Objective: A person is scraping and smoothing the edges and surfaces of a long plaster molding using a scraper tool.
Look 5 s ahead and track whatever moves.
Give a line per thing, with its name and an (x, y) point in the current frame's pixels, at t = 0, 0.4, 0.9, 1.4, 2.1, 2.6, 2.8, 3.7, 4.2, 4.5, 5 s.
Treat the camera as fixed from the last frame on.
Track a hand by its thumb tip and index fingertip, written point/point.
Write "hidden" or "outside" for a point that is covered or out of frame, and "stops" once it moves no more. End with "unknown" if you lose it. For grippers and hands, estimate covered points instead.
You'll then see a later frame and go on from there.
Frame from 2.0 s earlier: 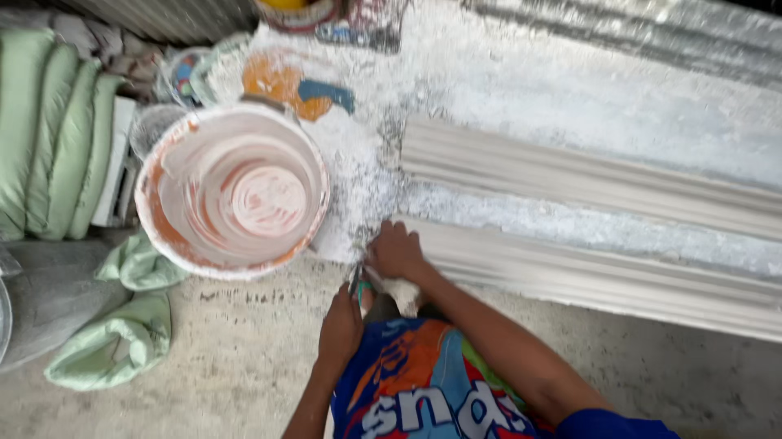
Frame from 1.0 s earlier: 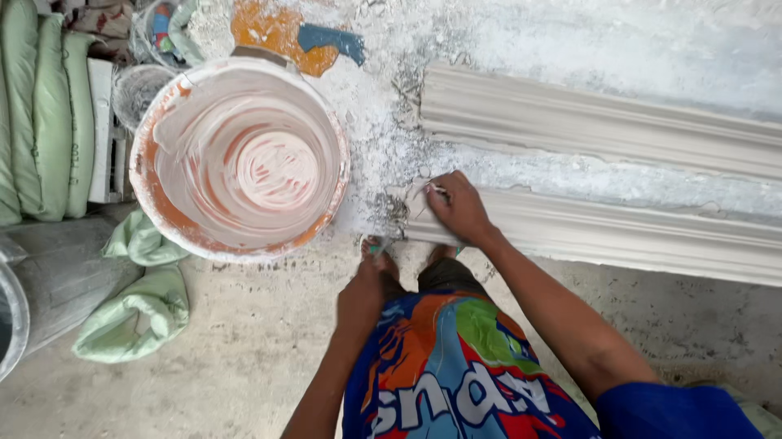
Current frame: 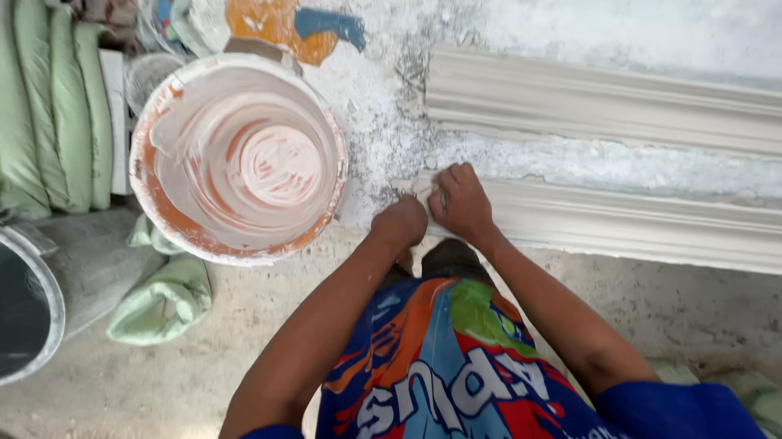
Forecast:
metal scraper with purple handle: (386, 233) (381, 230) (374, 226) (436, 218) (539, 204) (561, 207) (444, 191) (479, 188) outside outside outside
left hand: (418, 217)/(404, 202) (402, 230)/(400, 209) (407, 205)/(399, 203) (420, 207)/(417, 204) (529, 230)/(533, 198) (528, 222)/(531, 211) (423, 199)/(430, 184) (445, 181)/(488, 179) outside outside outside
right hand: (438, 189)/(441, 189) (436, 191)/(451, 206) (439, 187)/(454, 205) (439, 190)/(452, 202) (563, 226)/(545, 199) (579, 217)/(559, 196) (467, 196)/(447, 178) (731, 255)/(758, 263) (708, 271)/(754, 262) outside outside

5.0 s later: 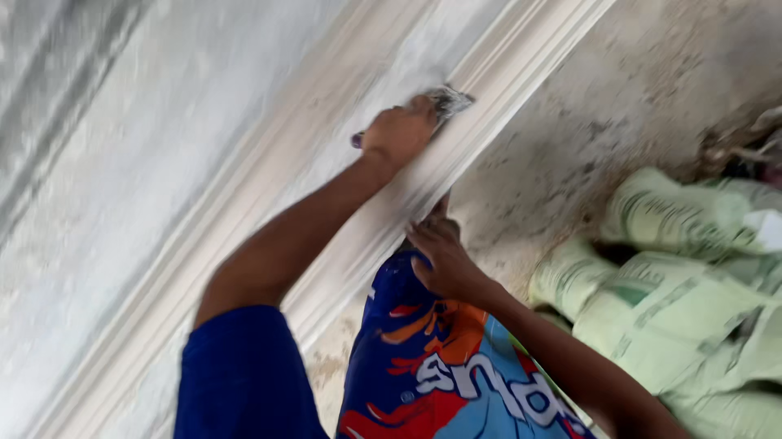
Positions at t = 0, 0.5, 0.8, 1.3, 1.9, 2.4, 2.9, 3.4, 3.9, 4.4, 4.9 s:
metal scraper with purple handle: (433, 107) outside outside outside outside outside outside outside outside outside outside
left hand: (419, 123)/(423, 113) outside outside outside outside outside outside outside outside outside outside
right hand: (416, 261)/(406, 225) outside outside outside outside outside outside outside outside outside outside

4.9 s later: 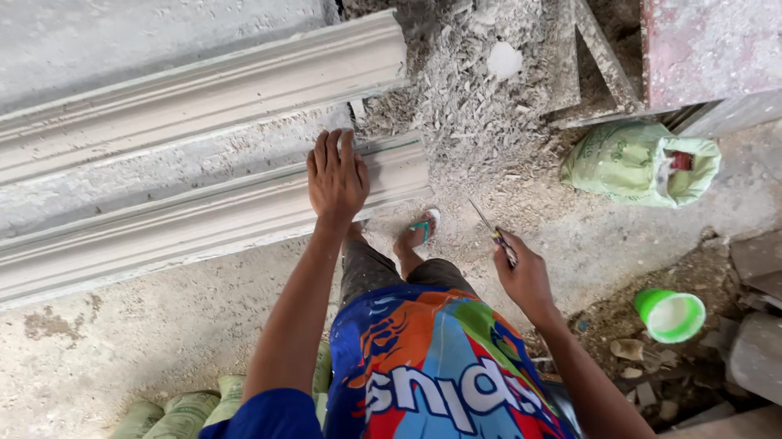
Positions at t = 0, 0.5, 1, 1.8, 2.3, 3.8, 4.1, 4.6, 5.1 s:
metal scraper with purple handle: (494, 232) (461, 198) (482, 173) (420, 211) (458, 183) (428, 63) (435, 55) (446, 13) outside
left hand: (355, 154)/(350, 130) (359, 154)/(355, 129) (357, 152)/(353, 127) (357, 153)/(352, 127) (355, 155)/(348, 127) (304, 28)/(288, 1) (307, 29)/(290, 1) stops
right hand: (498, 249)/(495, 231) (464, 217)/(461, 199) (493, 195)/(490, 179) (443, 236)/(434, 213) (467, 208)/(466, 183) (432, 77)/(432, 73) (432, 65)/(435, 64) (450, 30)/(451, 20) outside

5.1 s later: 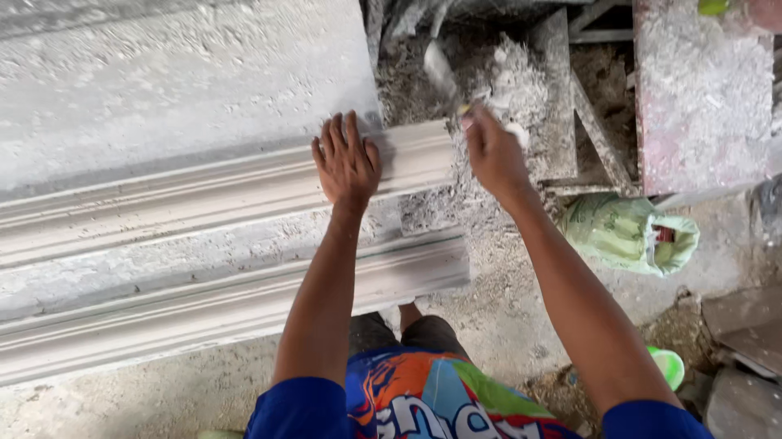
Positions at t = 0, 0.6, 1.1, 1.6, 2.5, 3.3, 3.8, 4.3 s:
metal scraper with purple handle: (452, 91) (480, 238) (337, 346) (295, 331) (358, 314) (392, 309) (405, 300) (424, 314)
left hand: (366, 141)/(350, 114) (420, 236)/(426, 230) (334, 380)/(329, 360) (276, 360)/(291, 345) (339, 342)/(352, 330) (375, 334)/(383, 327) (389, 329)/(396, 316) (415, 350)/(425, 325)
right hand: (463, 128)/(467, 111) (460, 269)/(484, 235) (458, 276)/(477, 246) (462, 266)/(470, 259) (482, 257)/(478, 249) (496, 250)/(470, 246) (502, 246)/(458, 254) (509, 232)/(479, 236)

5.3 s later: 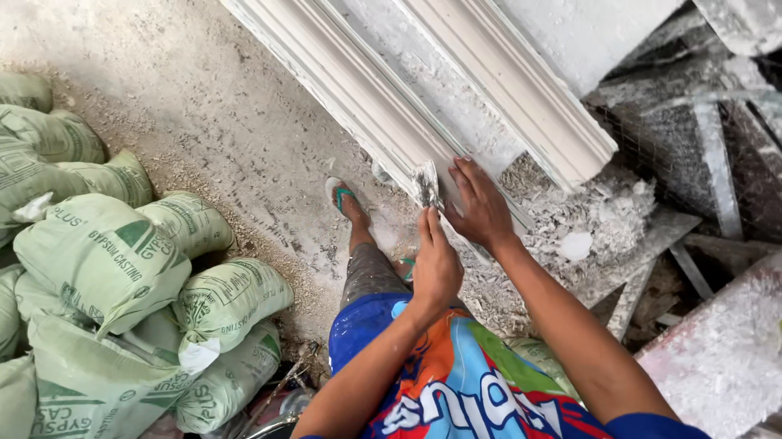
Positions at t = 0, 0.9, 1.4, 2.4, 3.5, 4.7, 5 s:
metal scraper with purple handle: (428, 195) (285, 51) outside outside outside outside outside
left hand: (448, 251)/(432, 209) (308, 101)/(291, 66) (220, 17)/outside outside outside outside outside
right hand: (448, 201)/(450, 166) (443, 202)/(447, 169) (450, 204)/(463, 178) outside outside outside outside

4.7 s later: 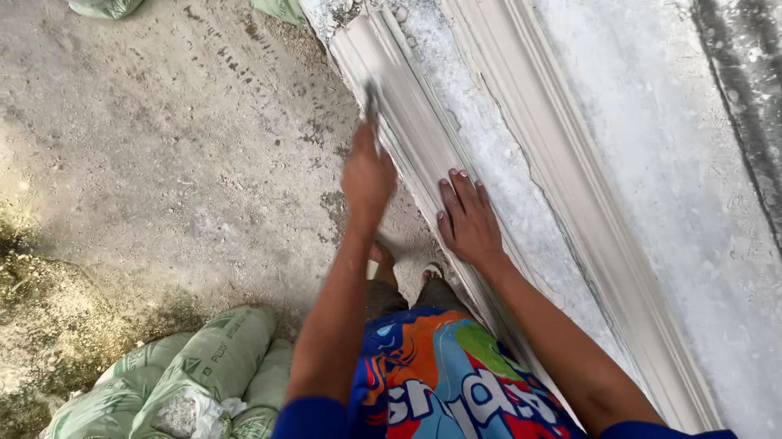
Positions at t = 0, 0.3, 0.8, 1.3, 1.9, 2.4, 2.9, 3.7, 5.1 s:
metal scraper with purple handle: (370, 107) (356, 85) (342, 66) (270, 64) hidden hidden hidden hidden hidden
left hand: (376, 155)/(370, 120) (366, 130)/(355, 96) (351, 118)/(339, 85) (276, 102)/(264, 77) outside outside outside outside outside
right hand: (439, 212)/(440, 179) (444, 219)/(443, 186) (444, 228)/(443, 195) (461, 199)/(455, 173) outside outside outside outside outside

